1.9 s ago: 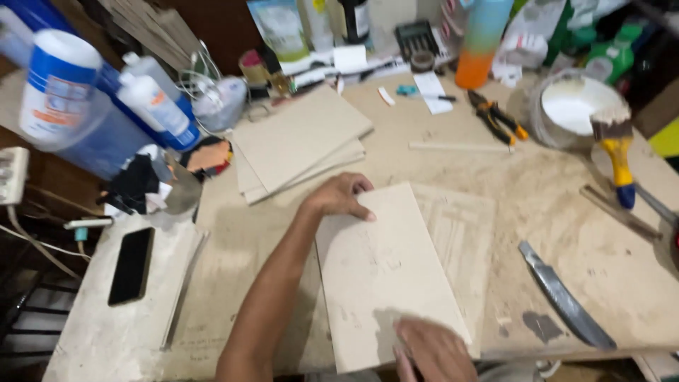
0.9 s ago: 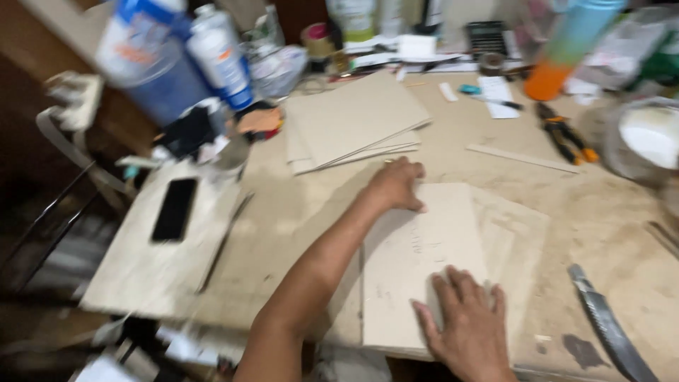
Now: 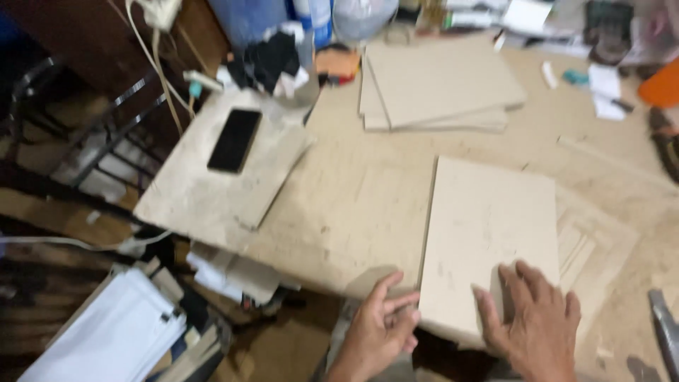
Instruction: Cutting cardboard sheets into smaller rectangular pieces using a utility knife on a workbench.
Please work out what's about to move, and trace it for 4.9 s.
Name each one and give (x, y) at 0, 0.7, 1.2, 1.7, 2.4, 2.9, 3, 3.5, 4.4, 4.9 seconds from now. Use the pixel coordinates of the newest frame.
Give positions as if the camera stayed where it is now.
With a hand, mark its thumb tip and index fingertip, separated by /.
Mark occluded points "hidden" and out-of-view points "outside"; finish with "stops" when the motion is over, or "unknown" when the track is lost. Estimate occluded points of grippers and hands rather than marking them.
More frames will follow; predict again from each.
stack of cardboard sheets marked "SAMPLE E-4": (490, 253) (490, 249) (492, 246) (491, 250) (496, 250) (496, 249) (492, 254) (495, 249) (497, 245) (522, 240)
left hand: (415, 310)/(402, 275) (450, 190)/(442, 163) (443, 229)/(446, 169) (481, 242)/(470, 194) (529, 296)/(535, 200) (512, 263)/(518, 203) (501, 240)/(506, 194) (498, 233)/(502, 186) (516, 209)/(512, 162) (525, 193)/(521, 140)
right hand: (479, 298)/(503, 268) (479, 294)/(504, 266) (437, 304)/(496, 267) (431, 301)/(497, 258) (654, 346)/(674, 331) (658, 348)/(661, 330) (607, 365)/(602, 351) (492, 353)/(479, 329) (486, 364)/(477, 332) unknown

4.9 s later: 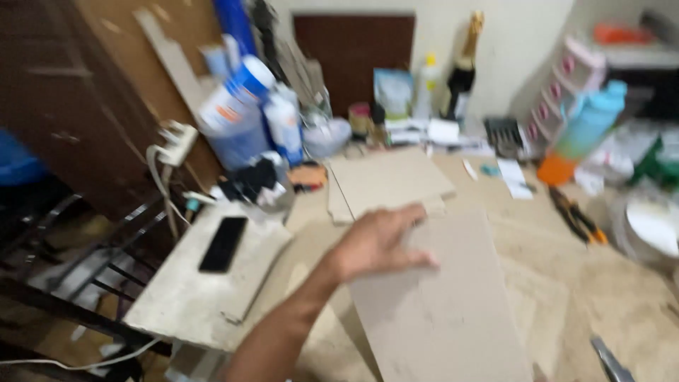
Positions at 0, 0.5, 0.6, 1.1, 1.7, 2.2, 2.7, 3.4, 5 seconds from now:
stack of cardboard sheets marked "SAMPLE E-4": (440, 302) (421, 300) (413, 288) (381, 289) (403, 271) (370, 275) (364, 281) (364, 280) (373, 259)
left hand: (431, 265)/(425, 228) (353, 292)/(337, 262) (319, 285)/(308, 258) (305, 291)/(292, 258) (333, 296)/(326, 266) (321, 266)/(315, 243) (311, 251)/(294, 234) (329, 286)/(316, 258) (307, 270)/(283, 255)

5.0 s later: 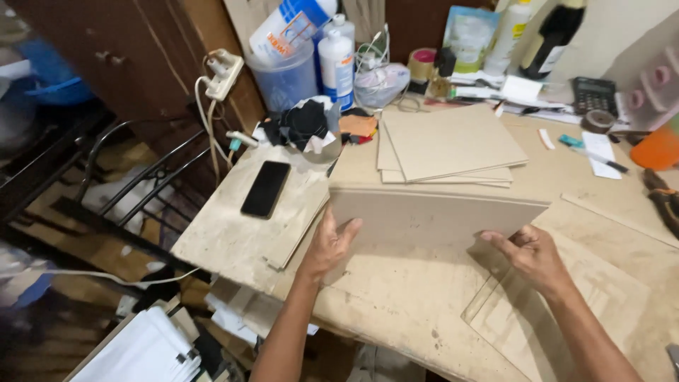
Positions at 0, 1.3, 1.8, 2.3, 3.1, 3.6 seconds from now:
stack of cardboard sheets marked "SAMPLE E-4": (430, 221) (504, 313) (508, 300) (505, 300) (500, 299) (496, 297)
left hand: (358, 224)/(330, 204) (510, 247)/(513, 228) (503, 238)/(510, 223) (512, 243)/(520, 229) (493, 245)/(497, 205) (466, 274)/(463, 234)

